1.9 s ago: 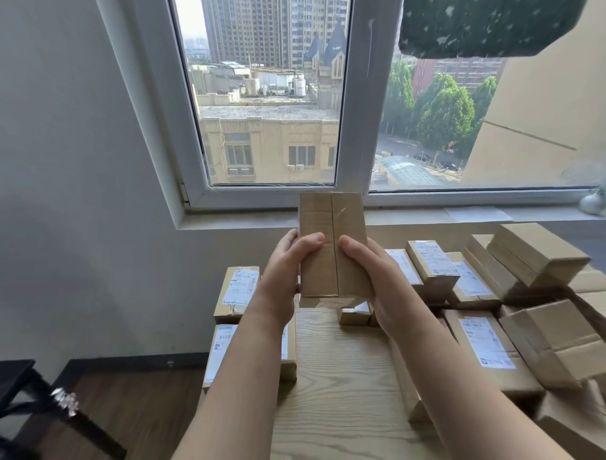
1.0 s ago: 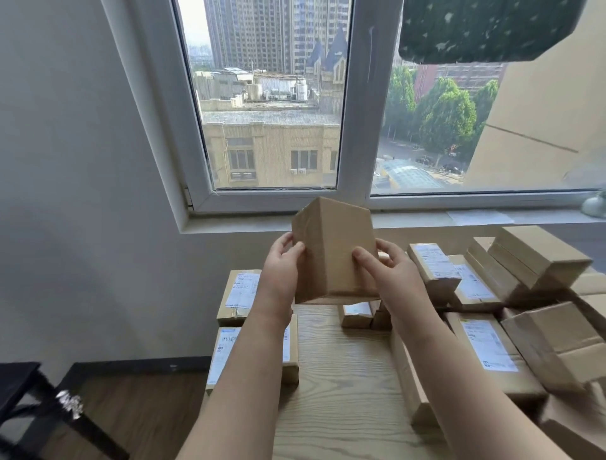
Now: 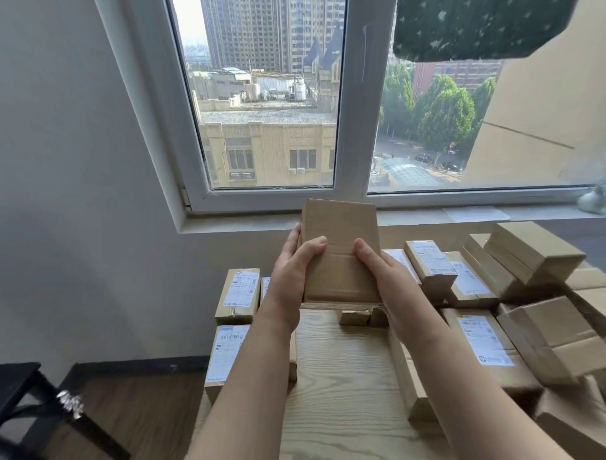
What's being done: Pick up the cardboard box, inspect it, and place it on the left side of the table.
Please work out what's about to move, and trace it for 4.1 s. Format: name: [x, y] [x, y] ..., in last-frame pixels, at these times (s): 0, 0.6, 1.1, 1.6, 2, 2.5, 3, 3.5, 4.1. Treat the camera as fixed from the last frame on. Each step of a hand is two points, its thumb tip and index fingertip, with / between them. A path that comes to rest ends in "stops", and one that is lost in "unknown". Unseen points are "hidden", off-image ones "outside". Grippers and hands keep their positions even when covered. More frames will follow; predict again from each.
small cardboard box with red-marked white label: [340, 252] [338, 255] [339, 256] [345, 257] [333, 253] [341, 263] [343, 259] [346, 270] [359, 246]
left hand: [326, 241]/[319, 224] [309, 248]/[304, 235] [326, 241]/[325, 231] [333, 243]/[333, 229] [312, 235]/[332, 244] [335, 245]/[307, 237] [335, 246]/[314, 229] [343, 277]/[330, 239] [345, 287]/[326, 208]
right hand: [358, 240]/[345, 249] [365, 242]/[367, 239] [352, 246]/[332, 247] [354, 251]/[339, 242] [364, 247]/[345, 261] [351, 256]/[362, 242] [358, 248]/[346, 242] [374, 241]/[350, 245] [376, 231]/[364, 232]

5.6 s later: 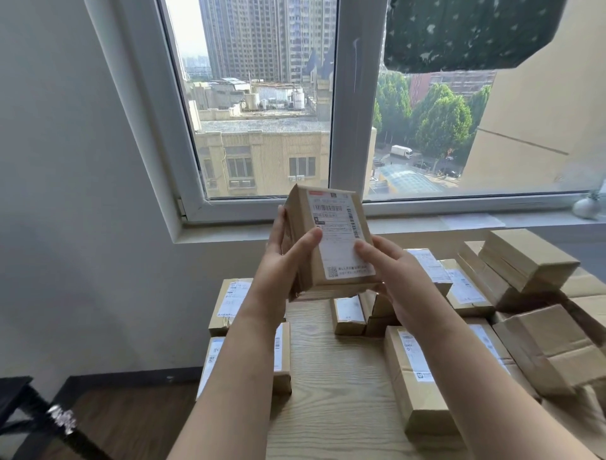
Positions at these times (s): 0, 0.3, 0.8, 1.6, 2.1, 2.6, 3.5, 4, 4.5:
small cardboard box with red-marked white label: [328, 242] [326, 246] [328, 260] [310, 283] [292, 309] [276, 285] [269, 290] stops
left hand: [325, 231]/[288, 204] [306, 218]/[301, 218] [302, 230]/[315, 244] [287, 264]/[286, 264] [252, 298]/[257, 301] [237, 302]/[243, 291] [236, 302]/[242, 290] [298, 276]/[306, 264] [400, 278]/[401, 268]
right hand: [358, 244]/[348, 235] [339, 249]/[338, 232] [323, 289]/[331, 247] [334, 268]/[321, 273] [305, 304]/[302, 311] [283, 280]/[288, 284] [280, 280]/[295, 286] [348, 271]/[348, 269] [443, 271]/[449, 264]

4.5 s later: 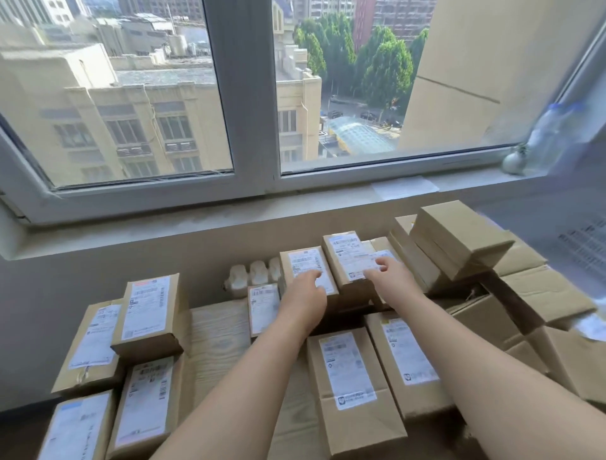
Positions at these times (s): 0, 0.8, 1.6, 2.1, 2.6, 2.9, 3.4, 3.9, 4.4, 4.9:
small cardboard box with blue-marked white label: [350, 266] [363, 253] [302, 274] [228, 290] [204, 295] [198, 291] [221, 310] [240, 311] [234, 300] [256, 282]
left hand: [314, 286]/[318, 268] [351, 272]/[360, 262] [279, 284]/[277, 275] [206, 334]/[221, 287] [176, 321]/[201, 280] [149, 322]/[194, 281] [175, 308]/[194, 275] [192, 320]/[213, 282] [185, 307]/[211, 277] [194, 289]/[190, 256]
right hand: [367, 269]/[375, 256] [379, 262]/[375, 265] [337, 300]/[331, 274] [205, 343]/[244, 275] [192, 344]/[189, 300] [241, 300]/[205, 304] [235, 328]/[263, 291] [241, 320]/[261, 283] [284, 289]/[259, 290] [283, 283]/[287, 272]

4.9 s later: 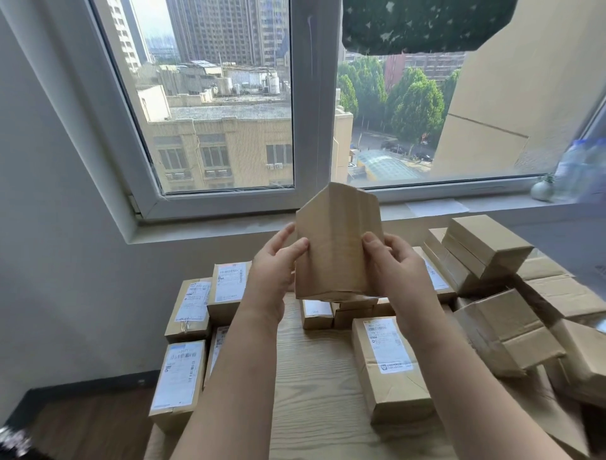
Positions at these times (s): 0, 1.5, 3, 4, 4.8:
small cardboard box with blue-marked white label: [338, 243] [338, 235] [334, 248] [344, 269] [367, 254]
left hand: [307, 238]/[299, 223] [316, 229]/[317, 231] [316, 234]/[320, 231] [352, 270]/[314, 223] [370, 298]/[345, 204]
right hand: [367, 230]/[363, 233] [369, 234]/[361, 243] [376, 231]/[353, 241] [378, 236]/[358, 243] [382, 233]/[371, 234]

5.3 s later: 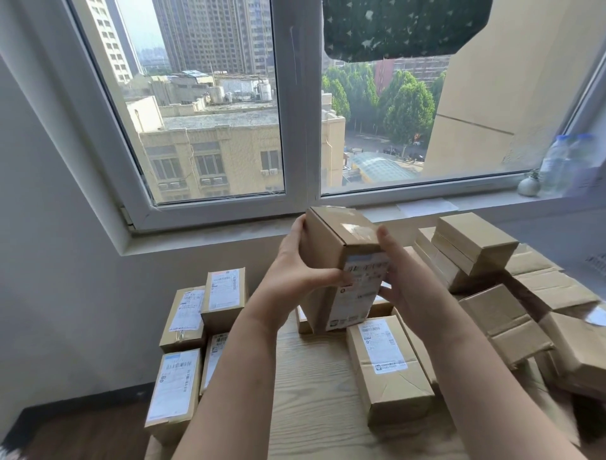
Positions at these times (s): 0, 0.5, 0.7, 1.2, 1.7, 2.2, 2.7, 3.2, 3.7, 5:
small cardboard box with blue-marked white label: [343, 267] [335, 257] [340, 262] [329, 268] [326, 269] [313, 296] [256, 336] [201, 355] [221, 348] [212, 344]
left hand: [353, 281]/[317, 214] [312, 226]/[325, 234] [334, 241]/[311, 235] [297, 223]/[327, 259] [293, 229]/[324, 263] [285, 275]/[310, 285] [234, 320]/[247, 325] [181, 343]/[188, 345] [200, 335]/[205, 333] [315, 280]/[311, 275]
right hand: [378, 230]/[351, 242] [358, 246]/[341, 243] [362, 242]/[345, 245] [324, 281]/[334, 236] [320, 290]/[329, 241] [334, 281]/[319, 289] [265, 333]/[263, 339] [204, 352]/[199, 354] [224, 340]/[219, 334] [364, 278]/[372, 275]

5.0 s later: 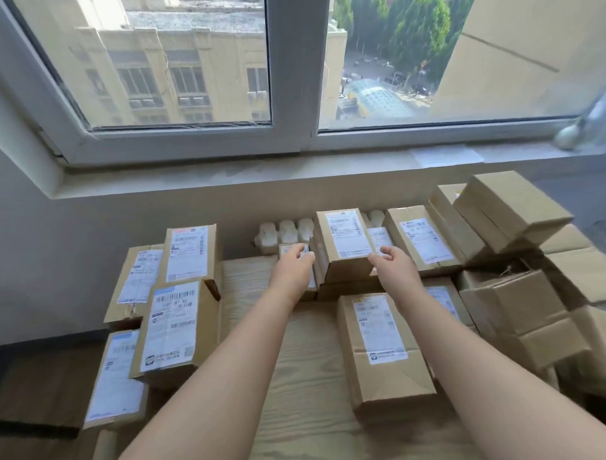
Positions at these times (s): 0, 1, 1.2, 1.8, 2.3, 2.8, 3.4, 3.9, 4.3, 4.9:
wider cardboard box with red-marked white label: [343, 244] [344, 233] [335, 239] [286, 335] [295, 381] [309, 340] [331, 393] [322, 412] [303, 361] [310, 375]
left hand: [309, 252]/[304, 242] [351, 229]/[327, 242] [343, 247]/[318, 245] [279, 361]/[260, 305] [297, 448]/[274, 360] [261, 398]/[266, 353] outside/[269, 324] outside/[270, 348] [240, 440]/[271, 399] outside/[256, 332]
right hand: [372, 252]/[380, 246] [374, 245]/[371, 245] [369, 255]/[366, 253] [305, 388]/[298, 326] outside/[317, 385] [404, 385]/[366, 350] outside/[327, 427] outside/[314, 451] [389, 423]/[376, 353] outside/[335, 391]

